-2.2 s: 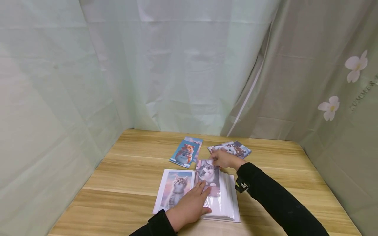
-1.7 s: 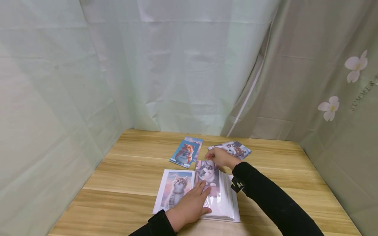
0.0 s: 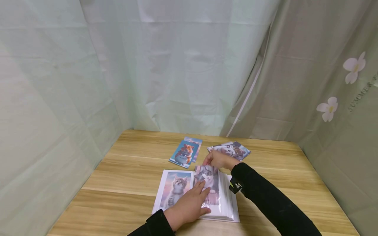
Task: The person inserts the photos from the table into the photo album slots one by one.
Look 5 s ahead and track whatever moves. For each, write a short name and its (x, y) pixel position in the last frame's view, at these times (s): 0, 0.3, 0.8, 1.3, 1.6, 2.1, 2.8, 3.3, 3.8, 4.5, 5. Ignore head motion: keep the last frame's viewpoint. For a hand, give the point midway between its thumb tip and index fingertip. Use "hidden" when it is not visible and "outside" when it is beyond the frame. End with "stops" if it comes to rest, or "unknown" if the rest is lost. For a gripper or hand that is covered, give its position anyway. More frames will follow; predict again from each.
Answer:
gray and white cat photo: (207, 184) (207, 186) (206, 187) (206, 187) (207, 189) (207, 190) (206, 192) (207, 194) (208, 193) (208, 191) (205, 186)
right hand: (202, 166) (202, 167) (201, 168) (201, 168) (201, 170) (201, 172) (201, 173) (202, 174) (204, 171) (207, 161) (212, 157)

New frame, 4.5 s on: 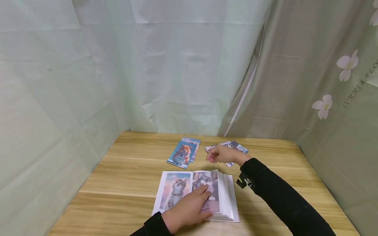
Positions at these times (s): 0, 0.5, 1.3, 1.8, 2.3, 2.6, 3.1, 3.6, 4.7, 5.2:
left hand: (206, 203) (203, 198) (168, 193) (162, 207) (162, 209) (163, 208) (164, 210) (164, 209) (172, 204) unknown
right hand: (205, 161) (210, 157) (222, 151) (225, 152) (229, 139) (229, 140) (224, 152) (224, 153) (229, 141) unknown

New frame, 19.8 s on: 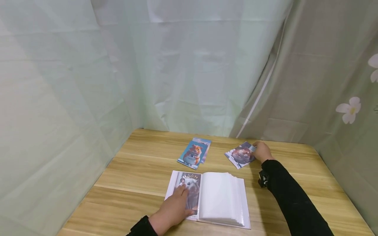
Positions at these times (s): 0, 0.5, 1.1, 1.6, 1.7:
brown hamster photo: (242, 155) (243, 153) (243, 148) (233, 141) hidden
left hand: (184, 202) (184, 202) (189, 199) (209, 197) unknown
right hand: (247, 151) (249, 148) (250, 141) (241, 135) unknown

